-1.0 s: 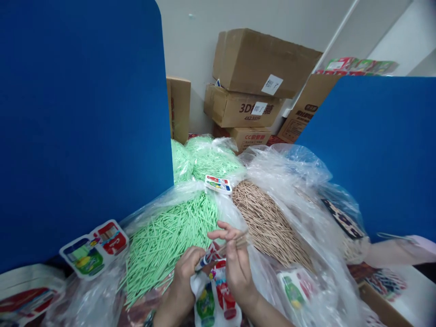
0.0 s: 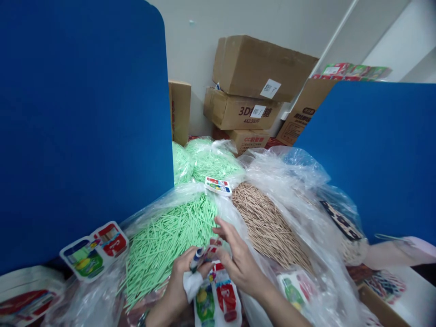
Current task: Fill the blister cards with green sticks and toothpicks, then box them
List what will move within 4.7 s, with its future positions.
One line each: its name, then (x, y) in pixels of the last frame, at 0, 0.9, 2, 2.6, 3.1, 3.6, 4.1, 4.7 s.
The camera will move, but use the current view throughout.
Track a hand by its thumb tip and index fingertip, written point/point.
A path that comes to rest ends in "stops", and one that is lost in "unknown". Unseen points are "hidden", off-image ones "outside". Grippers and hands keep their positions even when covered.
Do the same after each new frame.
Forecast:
green and red printed pouch: (203, 255) (164, 268) (143, 218) (161, 231) (181, 244) (180, 248) (178, 248) (170, 243)
bunch of green sticks: hidden hidden (163, 248) (192, 230) (197, 219) (189, 228) hidden hidden
left hand: (211, 263)/(208, 263) (159, 284)/(147, 301) (144, 234)/(142, 241) (162, 241)/(158, 250) (182, 256)/(178, 264) (180, 258)/(180, 261) (178, 259)/(178, 258) (169, 262)/(169, 257)
right hand: (214, 250)/(209, 224) (194, 247)/(187, 244) (165, 257)/(169, 260) (188, 226)/(186, 229) (193, 217)/(188, 223) (184, 232)/(178, 231) (185, 250)/(173, 231) (204, 269)/(203, 271)

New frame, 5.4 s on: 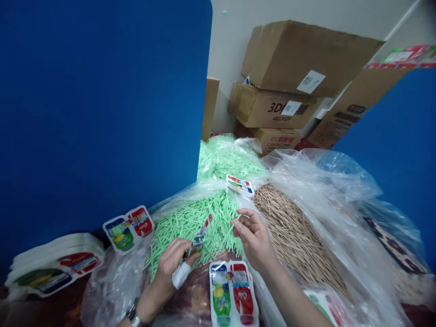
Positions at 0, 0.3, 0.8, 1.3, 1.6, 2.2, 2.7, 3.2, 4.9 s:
green and red printed pouch: (200, 238) (204, 239) (203, 246) (204, 249) (204, 246) (199, 245) (178, 248) (130, 230) (139, 225)
single green stick: (236, 223) (222, 225) (207, 235) hidden hidden hidden hidden hidden hidden
left hand: (196, 255)/(197, 250) (198, 259)/(201, 252) (200, 262)/(203, 255) (202, 263)/(202, 258) (196, 256)/(199, 260) (194, 249)/(189, 248) (169, 248)/(168, 246) (132, 231)/(121, 225) (220, 303)/(220, 270)
right hand: (237, 222)/(239, 213) (223, 232)/(227, 223) (212, 237)/(211, 230) (216, 239)/(213, 239) (218, 235)/(215, 215) (213, 236)/(213, 239) (207, 241)/(204, 231) (164, 298)/(168, 289) (241, 260)/(240, 263)

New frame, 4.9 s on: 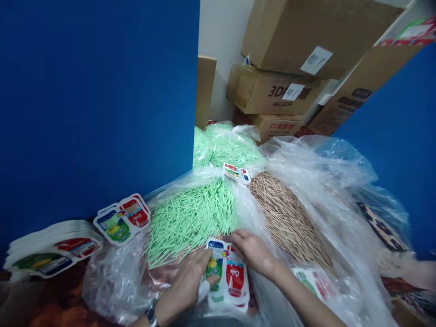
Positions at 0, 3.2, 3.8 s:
green and red printed pouch: (226, 272) (313, 211) (278, 239)
left hand: (214, 280)/(215, 252) (308, 217)/(303, 210) (267, 237)/(264, 231)
right hand: (235, 243)/(233, 246) (293, 217)/(291, 224) (292, 220)/(286, 228)

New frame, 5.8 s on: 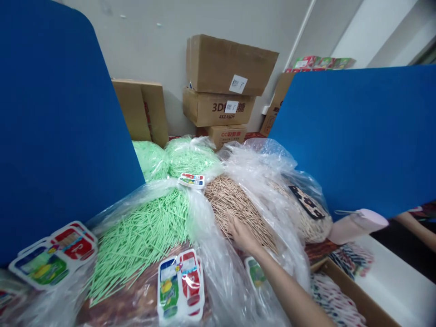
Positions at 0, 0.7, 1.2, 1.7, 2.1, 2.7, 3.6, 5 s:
green and red printed pouch: hidden (191, 239) (199, 241) (191, 237) (187, 238) (181, 235) (162, 232) (125, 222)
bunch of brown sticks: (233, 229) (222, 229) (221, 219) (218, 206) (205, 209) hidden hidden hidden
right hand: (228, 222)/(226, 223) (223, 227)/(219, 233) unknown

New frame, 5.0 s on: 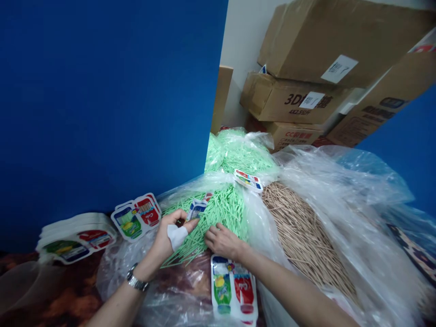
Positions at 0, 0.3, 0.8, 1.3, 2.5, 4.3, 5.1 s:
green and red printed pouch: (198, 209) (198, 209) (196, 205) (199, 208) (203, 214) (211, 231) (207, 236)
bunch of green sticks: (211, 233) (210, 230) (219, 207) (228, 215) (230, 233) hidden hidden
left hand: (196, 220)/(186, 226) (196, 219)/(186, 226) (196, 215)/(187, 222) (200, 218)/(190, 225) (202, 226)/(193, 232) unknown
right hand: (208, 244)/(209, 244) (208, 239)/(207, 238) (218, 207)/(214, 206) (229, 199)/(227, 202) (228, 224)/(226, 230) (227, 219)/(223, 218) (226, 224)/(221, 222)

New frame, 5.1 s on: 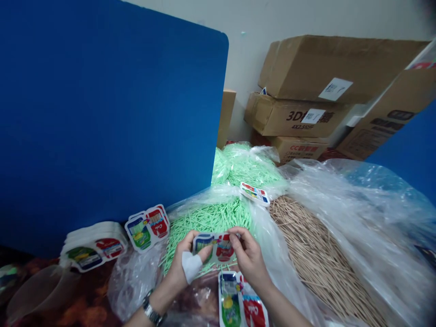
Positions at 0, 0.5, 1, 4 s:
green and red printed pouch: (214, 248) (156, 253) (150, 227) (174, 221)
green and red printed pouch: (242, 302) (242, 302) (242, 302) (263, 293)
left hand: (211, 248)/(206, 246) (163, 241)/(161, 234) (149, 226)/(130, 216) (276, 290)/(271, 285)
right hand: (232, 236)/(228, 234) (253, 286)/(248, 279) (253, 271)/(250, 274) (317, 258)/(313, 265)

